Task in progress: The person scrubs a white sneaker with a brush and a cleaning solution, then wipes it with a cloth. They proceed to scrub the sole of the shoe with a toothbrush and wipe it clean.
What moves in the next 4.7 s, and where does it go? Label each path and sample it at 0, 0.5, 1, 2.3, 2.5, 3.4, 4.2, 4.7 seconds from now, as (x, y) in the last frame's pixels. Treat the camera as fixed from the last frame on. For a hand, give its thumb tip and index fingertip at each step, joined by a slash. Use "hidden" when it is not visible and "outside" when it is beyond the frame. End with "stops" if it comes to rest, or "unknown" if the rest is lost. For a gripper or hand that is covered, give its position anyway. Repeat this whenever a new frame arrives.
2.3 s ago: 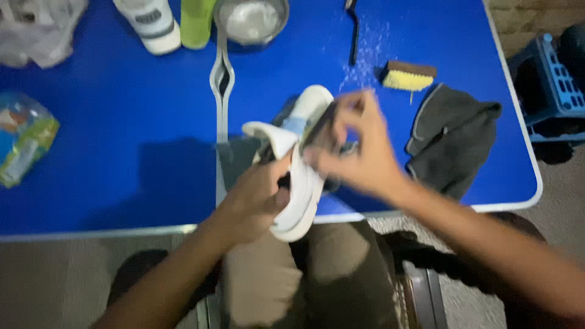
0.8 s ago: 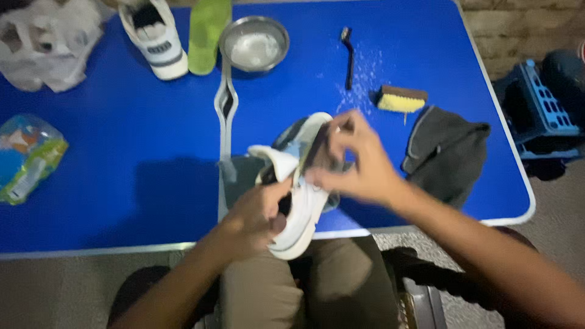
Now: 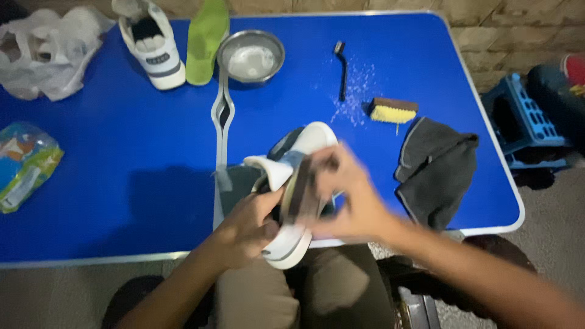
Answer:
white sneaker with light blue laces: (294, 187) (289, 185) (293, 197) (286, 192) (287, 183) (293, 175) (289, 179) (290, 182)
wooden brush with cream bristle tufts: (300, 192) (295, 214) (314, 176) (308, 192) (287, 243) (304, 180) (304, 195) (306, 180)
left hand: (283, 222)/(305, 196) (279, 208)/(299, 193) (253, 206)/(294, 184) (221, 178)/(250, 198) (240, 178)/(247, 212) (264, 190)/(305, 163) (257, 191)/(286, 176) (261, 179)/(284, 169)
right hand: (292, 221)/(329, 196) (298, 229)/(325, 207) (307, 201)/(336, 173) (295, 215)/(333, 194) (284, 271)/(309, 234) (286, 224)/(323, 205) (299, 229)/(329, 201) (291, 218)/(329, 191)

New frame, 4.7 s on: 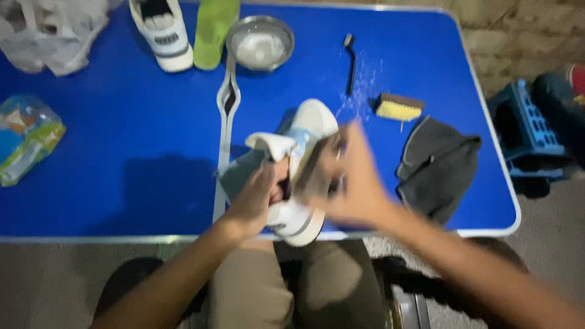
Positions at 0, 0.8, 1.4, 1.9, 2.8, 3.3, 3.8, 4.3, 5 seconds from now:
white sneaker with light blue laces: (296, 169) (292, 171) (265, 120) (266, 135) (282, 163) (280, 170) (284, 168) (284, 155) (282, 161)
wooden brush with cream bristle tufts: (315, 166) (356, 119) (363, 168) (369, 157) stops
blue-grey cloth: (239, 174) (239, 174) (239, 174) (316, 180) (326, 176) (328, 165) (326, 185) (318, 179) (321, 186)
left hand: (268, 164)/(290, 156) (261, 166)/(290, 172) (195, 162)/(240, 121) (173, 170)/(241, 120) (265, 154)/(272, 178) (230, 151)/(271, 154) (227, 147)/(271, 147) (231, 152)/(276, 151) (251, 151)/(275, 146)
right hand: (298, 202)/(338, 178) (340, 145)/(373, 129) (356, 190)/(349, 147) (327, 187)/(330, 156) (315, 199)/(297, 185) (305, 186)/(305, 176) (334, 193)/(328, 190) (295, 221)/(297, 222) (299, 226)/(300, 222)

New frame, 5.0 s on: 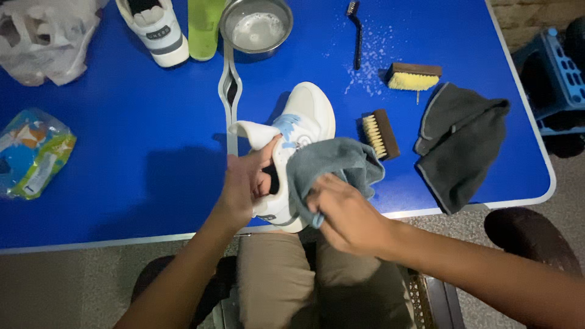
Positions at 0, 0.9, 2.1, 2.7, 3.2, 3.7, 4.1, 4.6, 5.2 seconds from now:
white sneaker with light blue laces: (291, 146) (293, 145) (295, 139) (302, 157) (302, 138) (303, 135) (307, 147) (305, 164) (306, 152)
blue-grey cloth: (334, 168) (327, 199) (332, 176) (361, 148) (321, 164) (322, 164) (337, 151) (373, 161) (368, 158)
left hand: (256, 140)/(281, 130) (219, 149)/(279, 132) (264, 145)/(303, 119) (266, 147)/(305, 131) (250, 133)/(318, 140) (284, 147)/(306, 132) (298, 151)/(318, 151) (287, 155)/(298, 171) (300, 174)/(303, 157)
right hand: (314, 213)/(314, 208) (310, 263)/(301, 258) (308, 230)/(311, 221) (375, 130)/(387, 122) (304, 217)/(302, 181) (305, 235)/(303, 171) (314, 220)/(331, 185) (403, 158)/(378, 112) (337, 150)/(334, 140)

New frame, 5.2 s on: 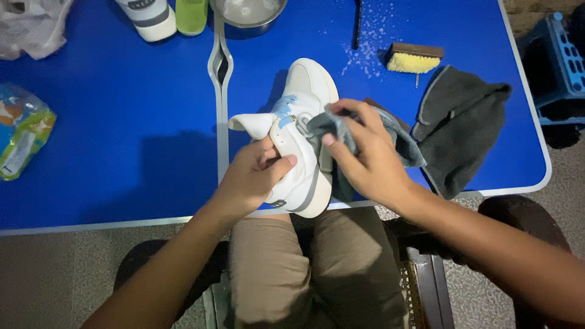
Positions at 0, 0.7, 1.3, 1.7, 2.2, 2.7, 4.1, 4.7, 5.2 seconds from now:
white sneaker with light blue laces: (298, 139) (301, 138) (299, 135) (291, 124) (303, 147) (306, 150) (292, 153) (304, 127) (295, 123)
blue-grey cloth: (361, 144) (355, 155) (358, 158) (345, 172) (344, 202) (346, 208) (364, 132) (329, 160) (333, 148)
left hand: (291, 161)/(295, 145) (288, 178)/(296, 164) (289, 164)/(288, 160) (272, 153)/(278, 148) (287, 149)/(289, 173) (290, 163)/(302, 168) (267, 133)/(244, 156) (268, 144)/(278, 162) (269, 137)/(279, 164)
right hand: (329, 136)/(326, 126) (324, 170)/(311, 148) (327, 173)/(311, 153) (329, 185)/(302, 167) (313, 162)/(311, 146) (320, 153)/(319, 147) (395, 114)/(397, 121) (304, 184)/(294, 184) (318, 174)/(295, 160)

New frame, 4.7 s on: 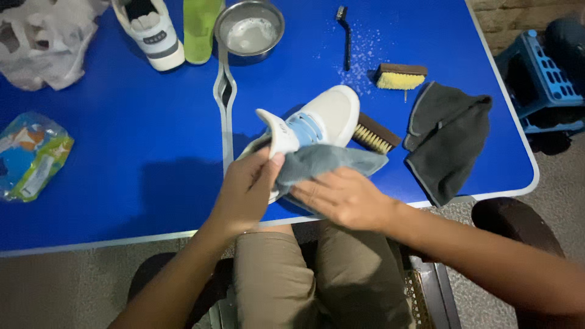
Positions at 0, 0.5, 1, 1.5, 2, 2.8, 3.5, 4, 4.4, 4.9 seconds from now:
white sneaker with light blue laces: (303, 137) (295, 134) (289, 136) (285, 133) (290, 138) (300, 153) (298, 157) (298, 159) (296, 159) (290, 154)
blue-grey cloth: (327, 166) (330, 155) (314, 158) (311, 152) (363, 118) (331, 142) (332, 141) (331, 143) (331, 143) (332, 151)
left hand: (271, 153)/(280, 170) (272, 147)/(282, 172) (266, 143)/(284, 143) (280, 138)/(280, 124) (278, 147)/(264, 125) (290, 164)/(280, 182) (281, 156)/(275, 122) (292, 155)/(288, 163) (303, 171)/(279, 155) (287, 162)/(288, 161)
right hand: (305, 189)/(295, 189) (318, 179)/(296, 167) (329, 152)/(311, 141) (324, 161)/(311, 137) (397, 88)/(378, 79) (318, 154)/(313, 130) (313, 153)/(310, 131) (314, 153)/(310, 132) (315, 152)/(311, 131) (327, 177)/(311, 157)

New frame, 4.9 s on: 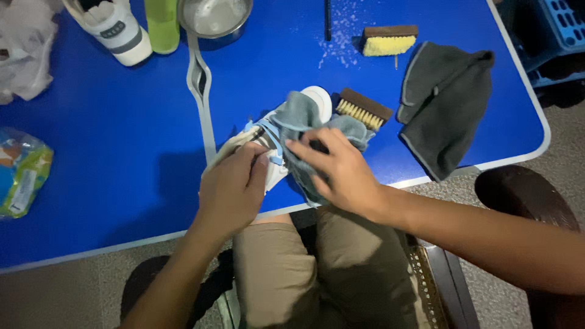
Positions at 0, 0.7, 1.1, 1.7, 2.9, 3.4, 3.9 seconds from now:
blue-grey cloth: (313, 137) (320, 144) (312, 159) (310, 162) (318, 156) (316, 168) (311, 168)
left hand: (263, 156)/(266, 154) (256, 157)/(266, 157) (261, 161)/(270, 150) (259, 159)/(264, 142) (258, 157)/(259, 142) stops
right hand: (311, 166)/(290, 147) (311, 182)/(288, 160) (324, 140)/(306, 123) (309, 158)/(297, 136) (303, 191)/(277, 172) (298, 212)/(271, 198) (296, 201)/(270, 183)

